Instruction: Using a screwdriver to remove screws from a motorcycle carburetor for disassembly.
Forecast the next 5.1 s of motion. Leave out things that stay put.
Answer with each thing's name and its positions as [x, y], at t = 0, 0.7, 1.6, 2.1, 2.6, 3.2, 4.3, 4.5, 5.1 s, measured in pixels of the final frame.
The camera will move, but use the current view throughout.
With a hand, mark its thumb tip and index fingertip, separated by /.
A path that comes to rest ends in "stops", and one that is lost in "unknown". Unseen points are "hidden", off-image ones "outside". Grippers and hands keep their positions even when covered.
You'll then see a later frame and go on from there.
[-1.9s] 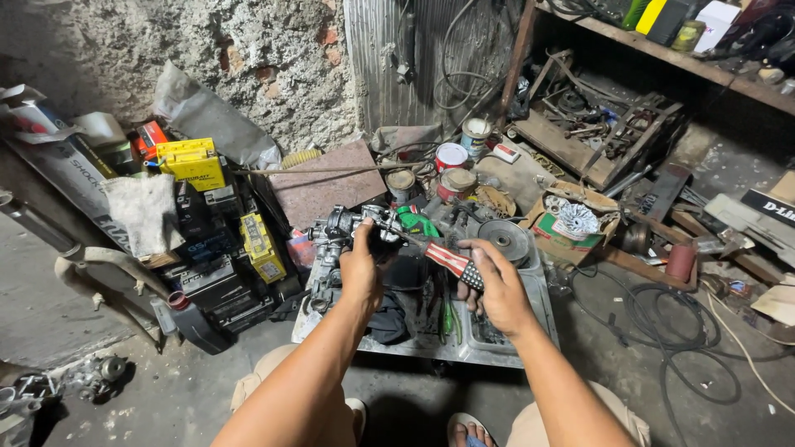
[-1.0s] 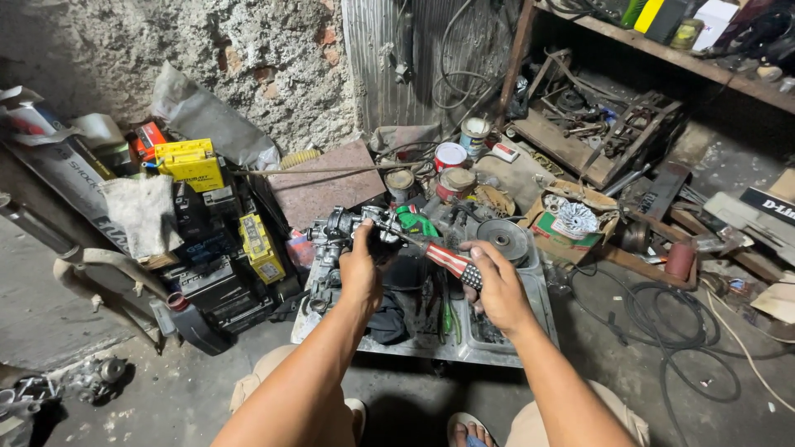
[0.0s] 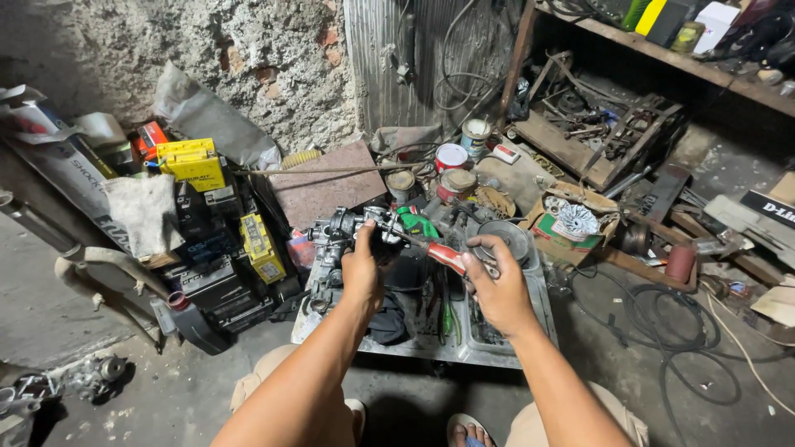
right hand: [465, 257]/[466, 246] [476, 251]/[466, 253] [473, 255]/[457, 251] [480, 251]/[460, 251] [479, 252]/[455, 252] [475, 253]/[453, 253] [473, 253]/[455, 255] [467, 257]/[459, 251] [481, 249]/[459, 260]

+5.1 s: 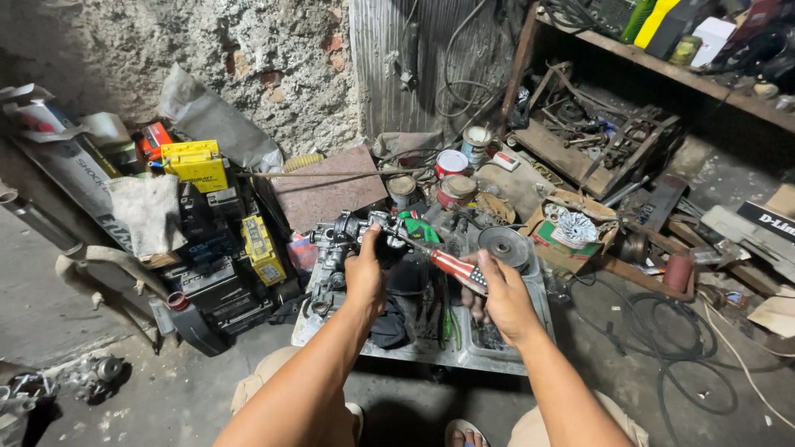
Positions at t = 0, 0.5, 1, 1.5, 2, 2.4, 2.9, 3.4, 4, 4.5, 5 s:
screwdriver with stars-and-stripes handle: [445, 261] [450, 257] [454, 258] [453, 258] [456, 257] [452, 257] [453, 255] [459, 253] [451, 255] stops
right hand: [483, 253]/[460, 264] [480, 256]/[471, 254] [477, 255]/[471, 263] [480, 256]/[469, 262] [491, 244]/[471, 254] [480, 255]/[468, 256] [485, 250]/[471, 250] [498, 248]/[480, 247] [485, 251]/[471, 257] stops

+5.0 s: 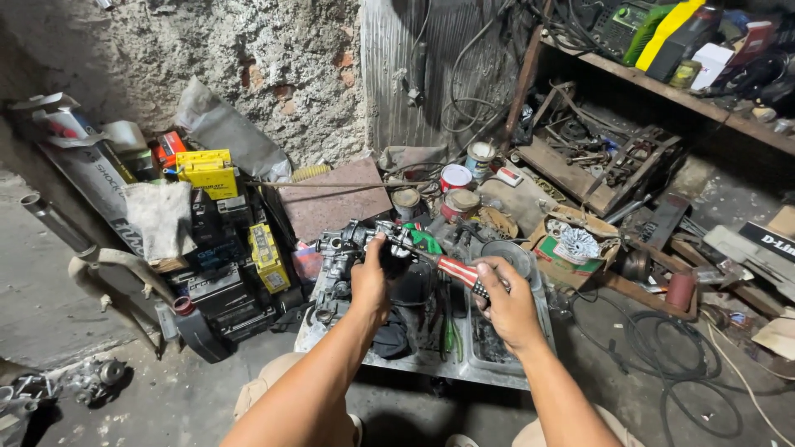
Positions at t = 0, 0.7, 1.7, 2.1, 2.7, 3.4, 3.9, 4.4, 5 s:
right hand: [480, 266]/[470, 265] [479, 265]/[470, 263] [490, 258]/[472, 267] [493, 262]/[474, 267] [489, 263]/[472, 271] [497, 254]/[474, 266] [482, 267]/[478, 266] stops

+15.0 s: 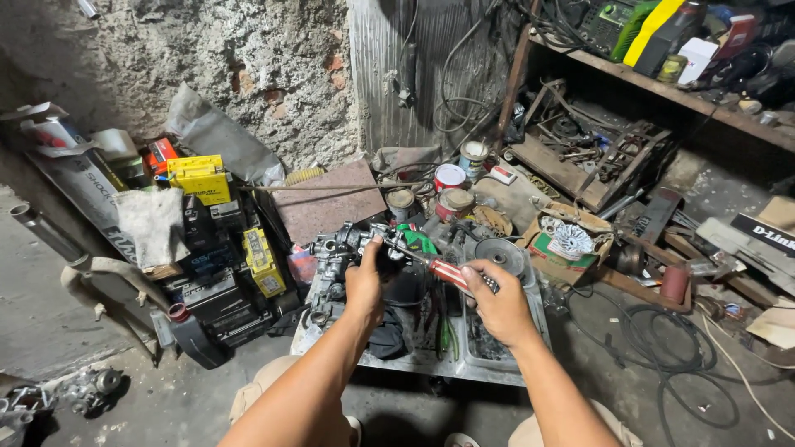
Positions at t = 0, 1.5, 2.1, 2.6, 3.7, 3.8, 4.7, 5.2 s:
right hand: [468, 273]/[460, 273] [483, 262]/[467, 266] [471, 263]/[474, 257] [484, 257]/[468, 264] [477, 261]/[476, 250] [475, 262]/[477, 250] [474, 262]/[477, 253] [475, 262]/[466, 259]

